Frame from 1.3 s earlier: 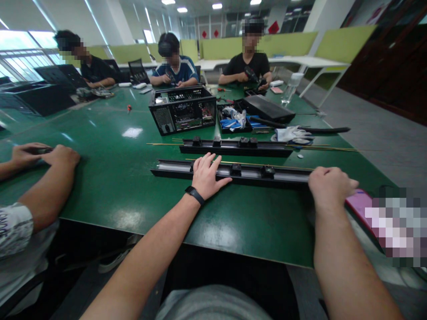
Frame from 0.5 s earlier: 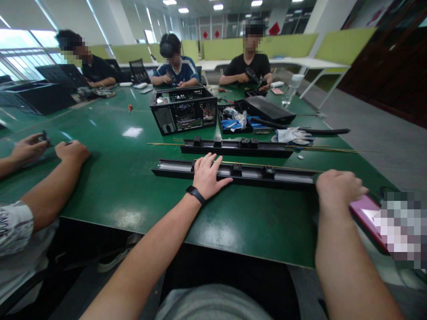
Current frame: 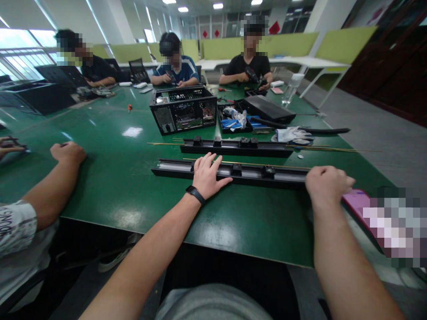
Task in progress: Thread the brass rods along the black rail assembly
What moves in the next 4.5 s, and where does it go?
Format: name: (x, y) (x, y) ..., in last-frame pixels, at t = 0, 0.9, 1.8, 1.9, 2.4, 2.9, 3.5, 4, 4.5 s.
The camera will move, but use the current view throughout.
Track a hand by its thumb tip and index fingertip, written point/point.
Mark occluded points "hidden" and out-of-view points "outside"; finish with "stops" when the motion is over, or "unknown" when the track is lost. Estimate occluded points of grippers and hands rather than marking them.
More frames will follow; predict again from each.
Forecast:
thin brass rod: (248, 164) (219, 162) (218, 162) (218, 162) (218, 162) (217, 161) (217, 161) (223, 162) (253, 165)
right hand: (320, 169)/(317, 171) (278, 168)/(272, 169) (276, 169)/(273, 168) (276, 169)/(273, 169) (267, 172)/(271, 167) (266, 172)/(270, 167) (268, 170)/(270, 167) (282, 167)/(279, 169) (322, 170)/(322, 173)

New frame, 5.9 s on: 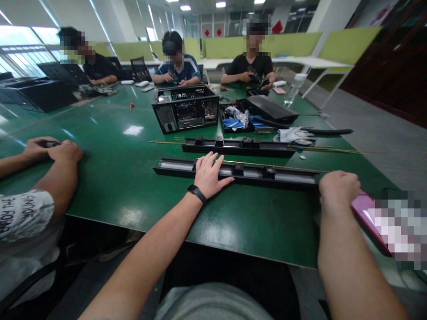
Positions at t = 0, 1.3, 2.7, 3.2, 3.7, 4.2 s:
thin brass rod: hidden (229, 162) (220, 161) (220, 161) (231, 162) (241, 163)

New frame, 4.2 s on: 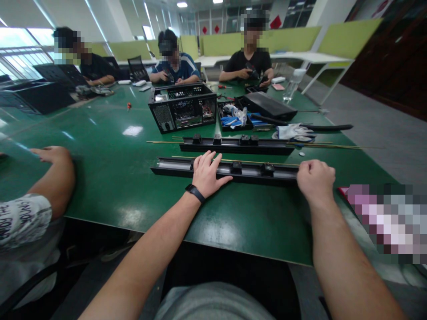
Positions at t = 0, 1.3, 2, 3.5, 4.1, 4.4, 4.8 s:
thin brass rod: (238, 161) (263, 162) (259, 164) (239, 161) (220, 159) (220, 160) (224, 160)
right hand: (304, 163)/(299, 168) (341, 169)/(343, 173) (335, 167)/(332, 172) (303, 162)/(300, 168) (279, 164)/(274, 164) (278, 164)/(275, 166) (284, 164)/(281, 167)

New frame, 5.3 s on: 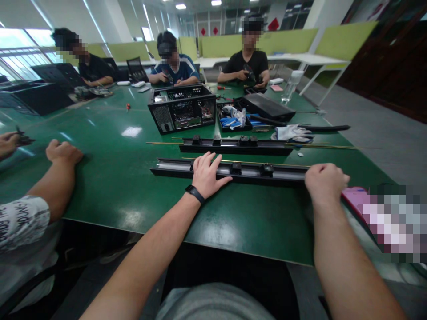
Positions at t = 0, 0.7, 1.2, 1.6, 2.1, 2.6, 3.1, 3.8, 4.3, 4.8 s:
thin brass rod: (248, 163) (260, 163) (258, 163) (229, 161) (218, 160) (238, 161) (256, 164) (258, 163) (257, 163) (241, 162)
right hand: (320, 167)/(320, 169) (335, 169)/(337, 171) (331, 167)/(328, 169) (290, 163)/(287, 168) (276, 164)/(273, 166) (301, 165)/(297, 167) (328, 168)/(330, 170) (332, 169)/(335, 170) (332, 168)/(332, 169) (305, 163)/(302, 165)

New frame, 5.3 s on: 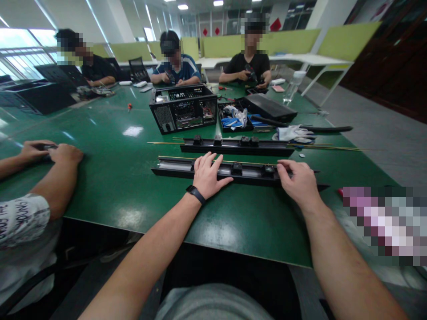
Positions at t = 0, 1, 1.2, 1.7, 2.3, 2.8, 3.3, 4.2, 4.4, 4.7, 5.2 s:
thin brass rod: (223, 161) (254, 164) (255, 164) (260, 164) (263, 164) (263, 165) (259, 164) (223, 161) stops
right hand: (279, 167)/(277, 164) (324, 168)/(318, 170) (326, 169)/(318, 168) (331, 170)/(335, 167) (332, 170)/(334, 167) (331, 170)/(331, 167) (326, 169)/(326, 168) (284, 165)/(282, 171) (281, 166)/(279, 169) (277, 167)/(274, 167) (281, 166)/(279, 168)

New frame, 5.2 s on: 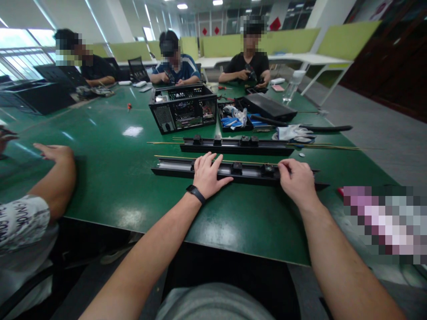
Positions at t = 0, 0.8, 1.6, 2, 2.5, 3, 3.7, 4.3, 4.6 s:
thin brass rod: (222, 161) (243, 162) (260, 164) (261, 164) (262, 164) (259, 163) (258, 163) (234, 161) (220, 160)
right hand: (281, 165)/(278, 167) (309, 165)/(306, 167) (332, 170)/(330, 171) (335, 171)/(332, 172) (336, 171)/(333, 172) (334, 169)/(329, 171) (329, 170)/(325, 171) (292, 163)/(290, 165) (276, 166)/(272, 163)

